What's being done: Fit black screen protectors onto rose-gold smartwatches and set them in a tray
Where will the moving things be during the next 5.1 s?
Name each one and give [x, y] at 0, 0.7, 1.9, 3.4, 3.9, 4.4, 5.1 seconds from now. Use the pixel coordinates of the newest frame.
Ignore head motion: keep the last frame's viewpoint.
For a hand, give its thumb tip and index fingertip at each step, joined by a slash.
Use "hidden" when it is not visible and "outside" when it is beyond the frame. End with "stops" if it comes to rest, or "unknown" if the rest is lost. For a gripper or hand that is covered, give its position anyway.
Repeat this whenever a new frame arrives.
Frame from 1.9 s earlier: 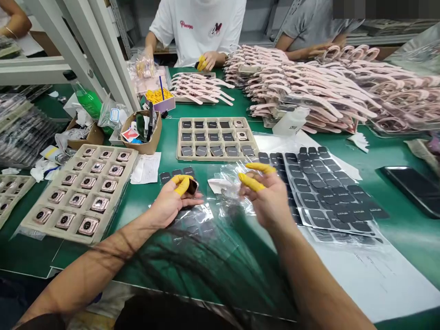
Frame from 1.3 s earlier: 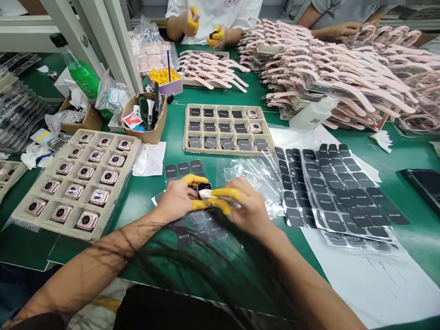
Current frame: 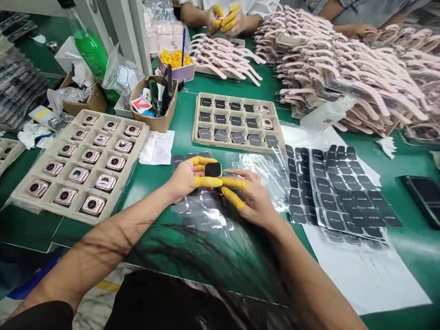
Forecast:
rose-gold smartwatch: [213, 170] [210, 169] [217, 186] [277, 102] [267, 102] [254, 103] [254, 103]
rose-gold smartwatch: [267, 123] [267, 123] [267, 123] hidden hidden [211, 183] [210, 178]
small white wiping cloth: [253, 171] [253, 171] [253, 171] [253, 171] [253, 171] [253, 171] [245, 173]
black screen protector: hidden hidden [219, 186] hidden hidden [254, 103] [254, 103]
left hand: [223, 185]/[215, 164] [225, 187]/[211, 162] [218, 199]/[221, 182] [278, 108]/[273, 101] [278, 120]/[281, 119] [230, 199]/[222, 180] [222, 198]/[213, 169]
right hand: [219, 194]/[211, 185] [209, 189]/[211, 188] [220, 184]/[226, 181] unknown

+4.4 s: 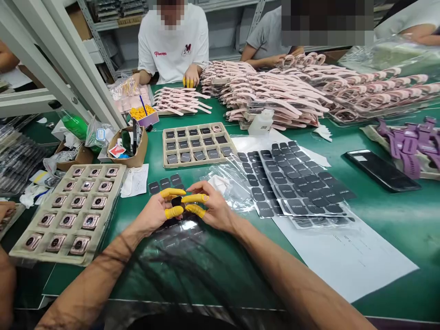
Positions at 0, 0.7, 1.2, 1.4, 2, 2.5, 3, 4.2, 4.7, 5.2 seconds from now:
rose-gold smartwatch: [177, 202] [178, 198] [182, 202] [175, 191] [172, 192] [175, 191] [189, 206] [201, 157] [210, 150] [217, 144]
rose-gold smartwatch: [217, 128] [217, 128] [217, 128] [217, 128] [217, 128] [217, 128] [217, 128] [217, 128] [215, 133] [213, 139]
small white wiping cloth: [219, 183] [213, 187] [205, 184] stops
black screen protector: hidden hidden hidden hidden hidden hidden [191, 206] [201, 158] [210, 151] [217, 144]
left hand: [187, 212]/[184, 197] [188, 213]/[181, 190] [189, 217]/[186, 195] [186, 203]/[176, 186] [180, 201]/[177, 188] [186, 200]/[175, 185] [191, 217]/[192, 199] [207, 168]/[203, 154] [221, 129]/[223, 125] [211, 142]/[212, 141]
right hand: [188, 208]/[182, 203] [218, 183]/[217, 184] [184, 200]/[182, 200] [193, 194]/[192, 192] [180, 219]/[168, 224] [187, 232]/[183, 241] [183, 204]/[192, 200] [174, 221]/[173, 216] unknown

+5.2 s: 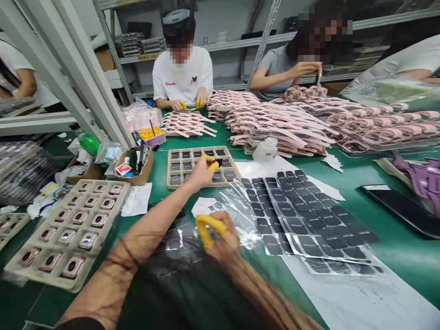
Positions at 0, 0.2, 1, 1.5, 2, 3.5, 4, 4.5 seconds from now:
rose-gold smartwatch: [216, 164] [185, 211] [179, 222] [180, 224] [181, 223] [177, 224] [190, 238] [190, 237]
small white wiping cloth: [203, 206] [203, 207] [200, 210] [207, 212] [182, 232] [213, 212] stops
left hand: [214, 166]/[215, 166] [199, 213]/[193, 210] [186, 239]/[183, 215] [186, 239]/[185, 216] [185, 238]/[185, 218] [186, 240]/[184, 217] [190, 254]/[197, 230] [190, 253]/[197, 231]
right hand: [203, 225]/[195, 211] [200, 224]/[195, 213] [205, 211]/[203, 208] [209, 214]/[211, 209] [190, 226]/[191, 227] [165, 274]/[163, 281] [186, 237]/[195, 229] [185, 238]/[195, 229]

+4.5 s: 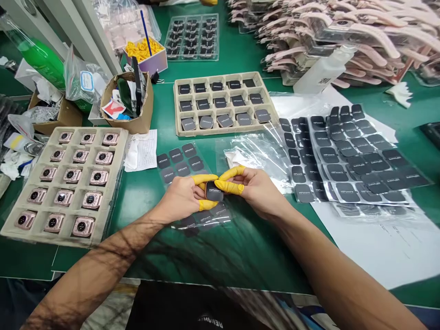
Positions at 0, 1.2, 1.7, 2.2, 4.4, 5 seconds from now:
rose-gold smartwatch: [214, 191] hidden [265, 77] [265, 77] hidden hidden
rose-gold smartwatch: [110, 139] [110, 139] [110, 139] [110, 139] [260, 107] [264, 107]
rose-gold smartwatch: [104, 158] [104, 158] [104, 158] [104, 158] [229, 111] [230, 114]
beige tray of smartwatches: [67, 185] [67, 185] [67, 185] [78, 193] [212, 98] [210, 101]
black screen protector: [214, 191] hidden [265, 77] [265, 77] hidden hidden

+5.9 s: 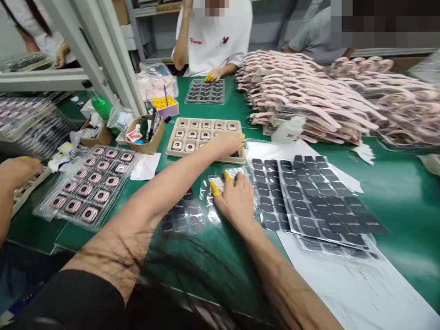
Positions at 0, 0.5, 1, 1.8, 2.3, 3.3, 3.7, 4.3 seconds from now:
rose-gold smartwatch: [216, 166] [180, 196] [182, 193] [184, 189] [180, 183] stops
small white wiping cloth: [215, 188] [215, 188] [215, 188] [188, 189] [209, 185] stops
left hand: [237, 144]/[237, 149] [191, 203]/[191, 200] unknown
right hand: [218, 184]/[226, 175] [190, 201]/[189, 201] [222, 182]/[225, 179] [189, 189]/[189, 190] [198, 201]/[202, 194] [196, 205]/[197, 203] [198, 206]/[195, 205] [198, 215]/[188, 213]

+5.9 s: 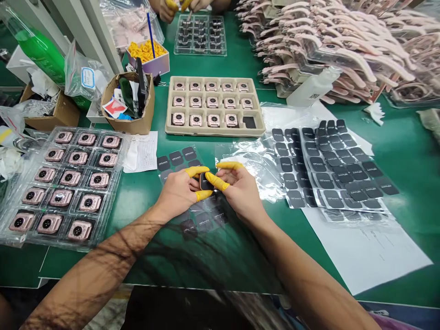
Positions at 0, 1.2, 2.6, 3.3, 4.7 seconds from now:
rose-gold smartwatch: [206, 182] [250, 122] stops
rose-gold smartwatch: [232, 120] hidden [204, 179] [192, 164] [207, 176]
small white wiping cloth: hidden hidden [212, 180] [237, 168] hidden
black screen protector: [208, 182] [250, 122] stops
right hand: [208, 176]/[218, 169] [199, 189]/[190, 185] [209, 176]/[207, 177] [200, 190]/[198, 189] [216, 178]/[222, 172]

